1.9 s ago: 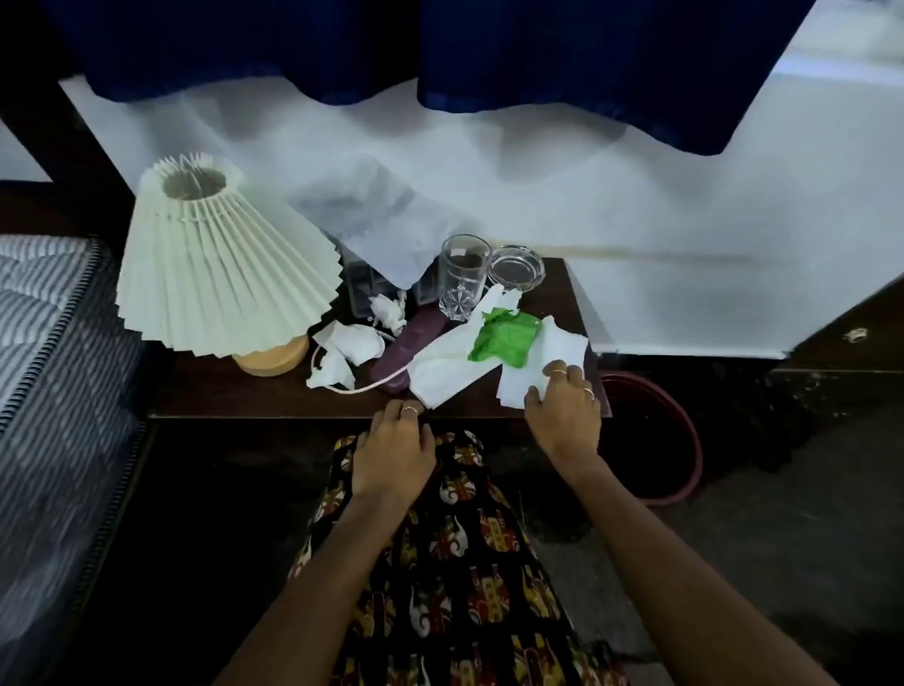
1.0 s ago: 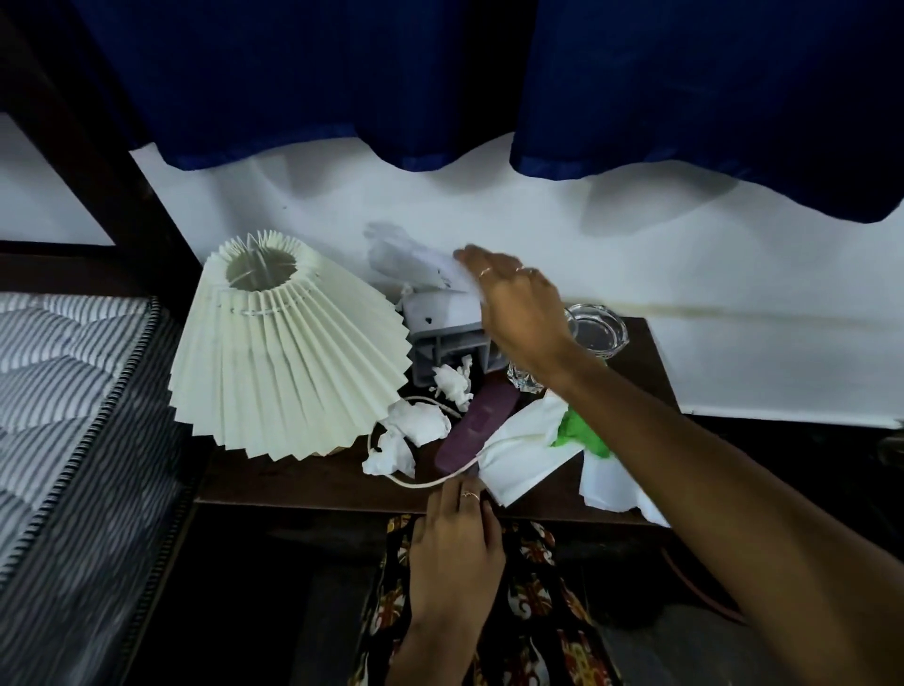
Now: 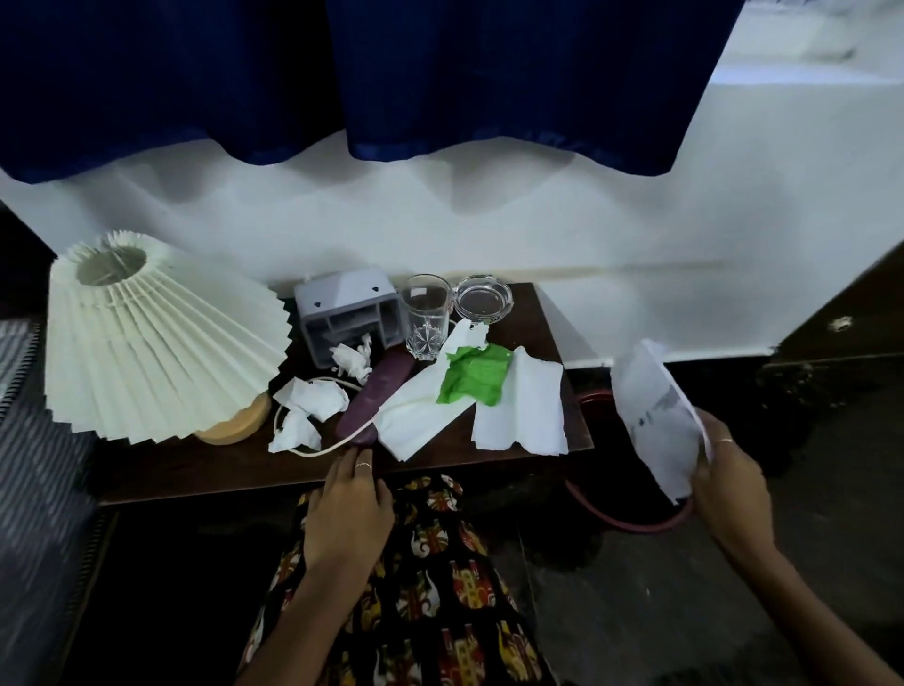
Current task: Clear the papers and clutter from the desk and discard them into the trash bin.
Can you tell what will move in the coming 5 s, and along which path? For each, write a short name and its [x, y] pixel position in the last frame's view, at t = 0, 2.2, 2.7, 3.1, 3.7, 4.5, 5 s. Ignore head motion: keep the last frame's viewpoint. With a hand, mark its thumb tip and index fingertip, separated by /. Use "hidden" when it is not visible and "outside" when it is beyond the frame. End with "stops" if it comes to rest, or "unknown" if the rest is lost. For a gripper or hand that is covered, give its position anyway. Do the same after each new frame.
translucent plastic bag: [658, 419] hidden [611, 472] stops
small paper scrap: hidden hidden [601, 315] [628, 420] hidden hidden hidden
grey storage box: [349, 314] [349, 314] [349, 314] [349, 314] [349, 314] [344, 295] [341, 297]

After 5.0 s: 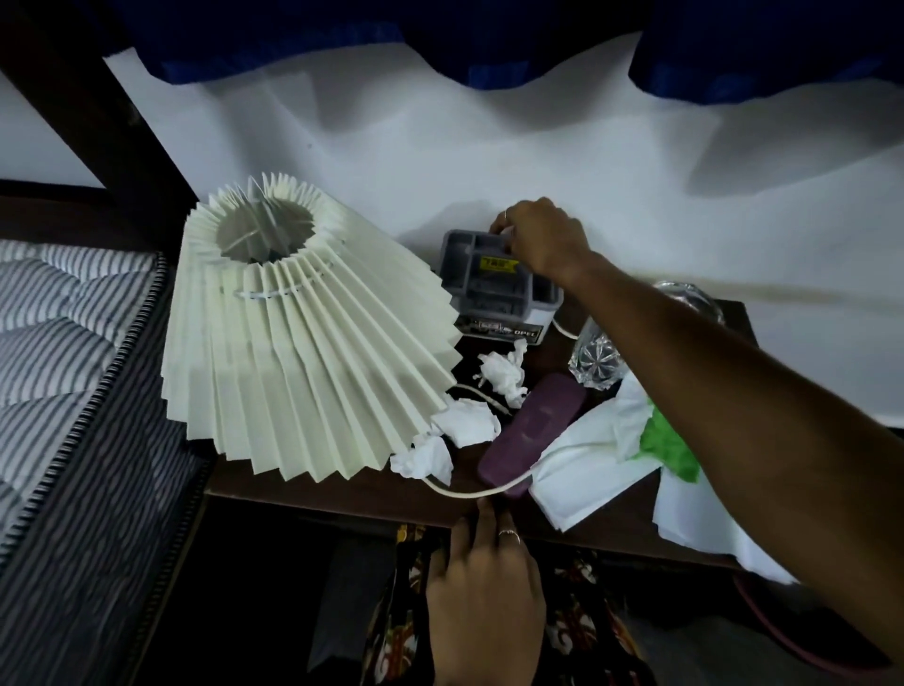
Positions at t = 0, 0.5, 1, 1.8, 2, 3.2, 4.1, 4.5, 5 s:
crumpled white tissue: [504, 372] [504, 372] [503, 357] outside [847, 620] hidden hidden hidden hidden
green and white wrapper: [667, 443] [667, 443] [667, 443] [667, 443] [667, 443] outside [780, 600] stops
crumpled white paper: [466, 421] [466, 421] [466, 421] [466, 421] [466, 421] [466, 421] [466, 421] [466, 421] [449, 411]
left hand: [521, 561]/[512, 552] [523, 564]/[509, 554] [522, 601]/[506, 567] [525, 569]/[510, 509] [527, 564]/[509, 510] [531, 565]/[509, 513] [524, 558]/[505, 515] [517, 552]/[506, 517] [509, 554]/[503, 512]
right hand: [512, 240]/[495, 229] [509, 350]/[508, 340] [521, 352]/[516, 346] outside outside outside outside [561, 414]/[557, 384] [470, 406]/[473, 391]

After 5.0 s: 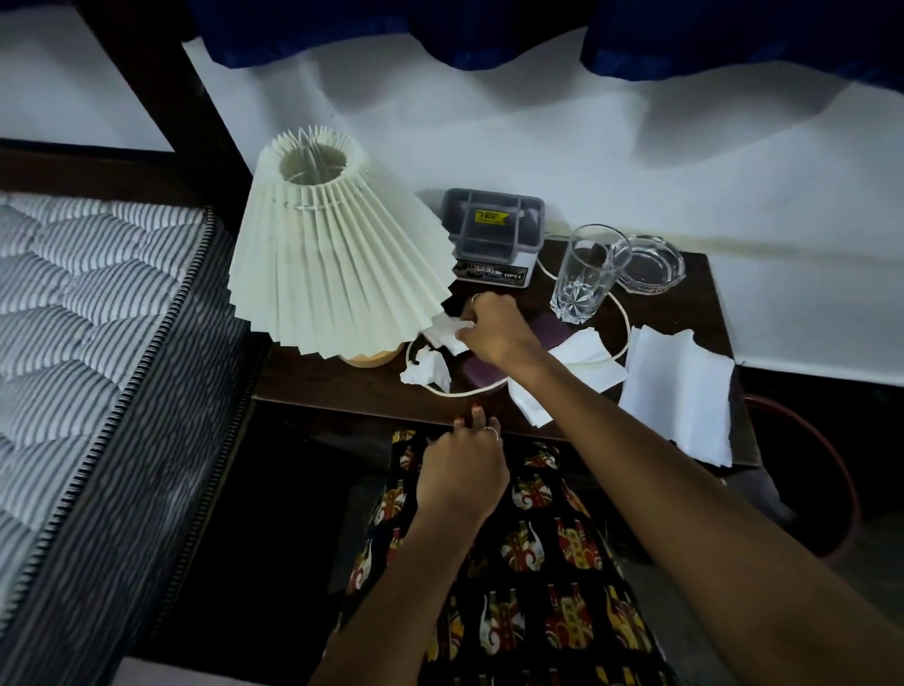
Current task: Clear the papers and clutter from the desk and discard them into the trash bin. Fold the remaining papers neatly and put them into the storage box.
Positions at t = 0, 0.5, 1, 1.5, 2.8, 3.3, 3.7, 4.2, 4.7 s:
crumpled white paper: [448, 332] [667, 324] [791, 463] hidden hidden hidden hidden hidden hidden
small crumpled white paper: [427, 369] [427, 369] [427, 369] [427, 369] [702, 328] [774, 442] hidden hidden hidden
right hand: [465, 329]/[467, 320] [665, 337]/[667, 333] [801, 454]/[796, 466] [763, 365]/[766, 349] [706, 345]/[696, 333] [792, 453]/[778, 447] [802, 429]/[788, 422] [726, 318]/[718, 310] [637, 384]/[698, 374]

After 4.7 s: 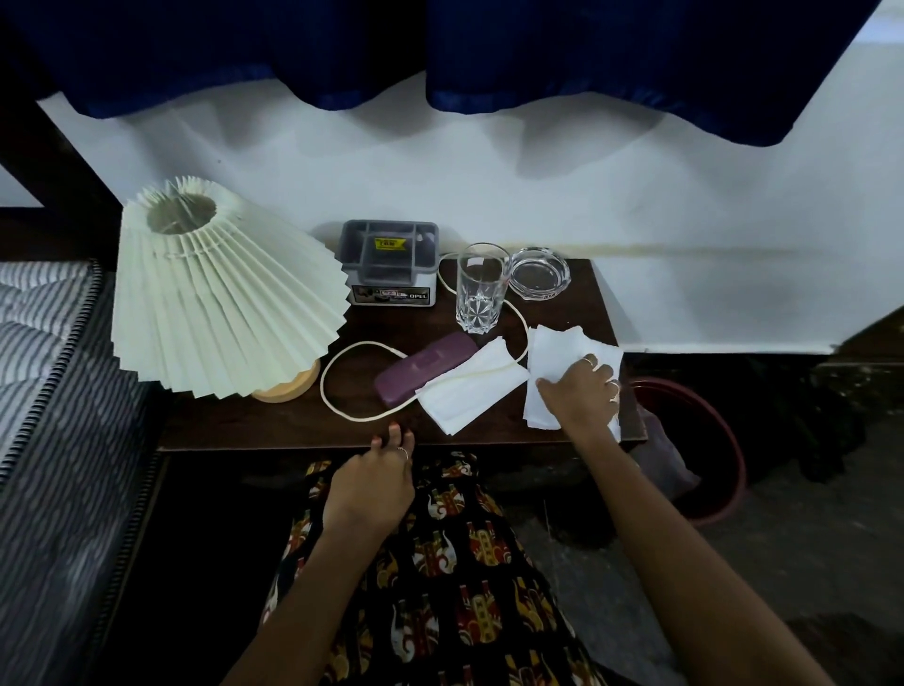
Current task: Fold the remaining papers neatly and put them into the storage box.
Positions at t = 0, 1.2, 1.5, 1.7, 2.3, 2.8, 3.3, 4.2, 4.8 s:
wide white paper napkin: [569, 371] [529, 499] [511, 490] [502, 500] [497, 450] [453, 327] [455, 204] [423, 229] [421, 223]
left hand: [407, 452]/[412, 422] [483, 479]/[482, 451] [450, 490]/[453, 454] [431, 507]/[442, 488] [424, 483]/[432, 458] [391, 421]/[368, 390] [390, 418]/[381, 396] [394, 417]/[386, 393] [404, 427]/[405, 409]
right hand: [537, 382]/[588, 366] [552, 527]/[517, 483] [573, 516]/[567, 490] [575, 516]/[573, 499] [615, 409]/[563, 386] [463, 311]/[467, 303] [459, 191]/[469, 177] [428, 222]/[422, 196] [519, 354]/[521, 351]

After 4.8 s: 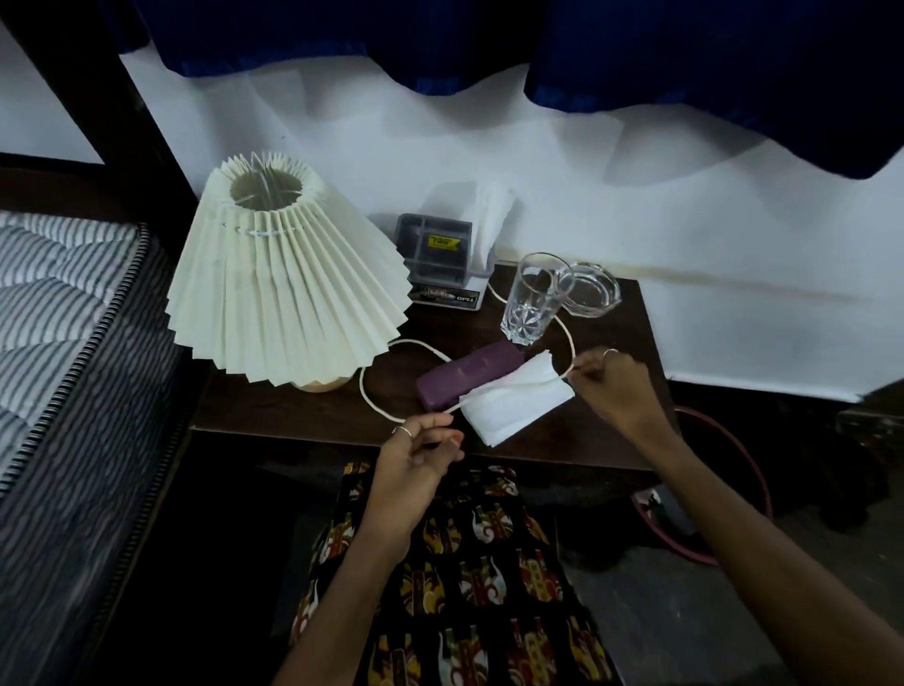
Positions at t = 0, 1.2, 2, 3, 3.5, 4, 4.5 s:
narrow white paper napkin: [516, 397] [567, 474] [576, 597] [492, 277] [428, 209] [412, 217] [411, 224]
left hand: [454, 437]/[457, 418] [461, 433]/[501, 472] [482, 567]/[510, 560] [418, 445]/[416, 426] [434, 438]/[431, 419] [437, 435]/[436, 425] [435, 449]/[433, 439]
right hand: [574, 374]/[574, 371] [611, 460]/[630, 424] [638, 570]/[636, 583] [501, 261]/[510, 247] [439, 195]/[445, 187] [419, 194]/[424, 180] [641, 259]/[624, 261]

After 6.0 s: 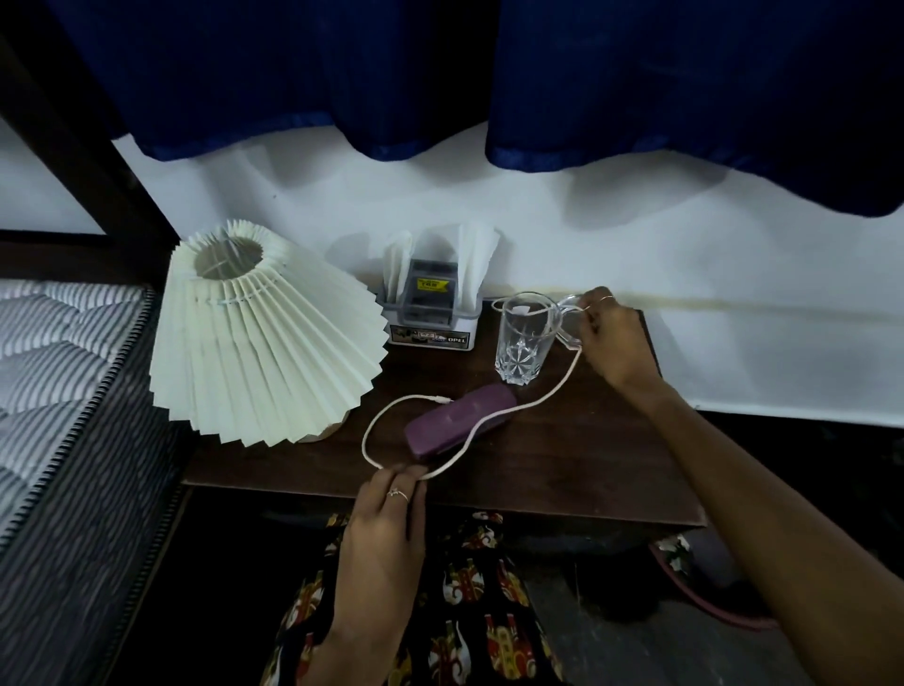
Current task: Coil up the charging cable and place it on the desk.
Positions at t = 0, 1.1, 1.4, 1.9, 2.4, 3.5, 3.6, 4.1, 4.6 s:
white charging cable: [487, 417] [707, 664] outside outside [720, 648] outside outside [554, 655] outside
left hand: [423, 492]/[425, 472] outside/[437, 635] outside outside outside outside/[564, 629] outside/[565, 642] outside outside
right hand: [580, 312]/[580, 308] outside outside outside outside outside outside [625, 605]/[585, 608] outside

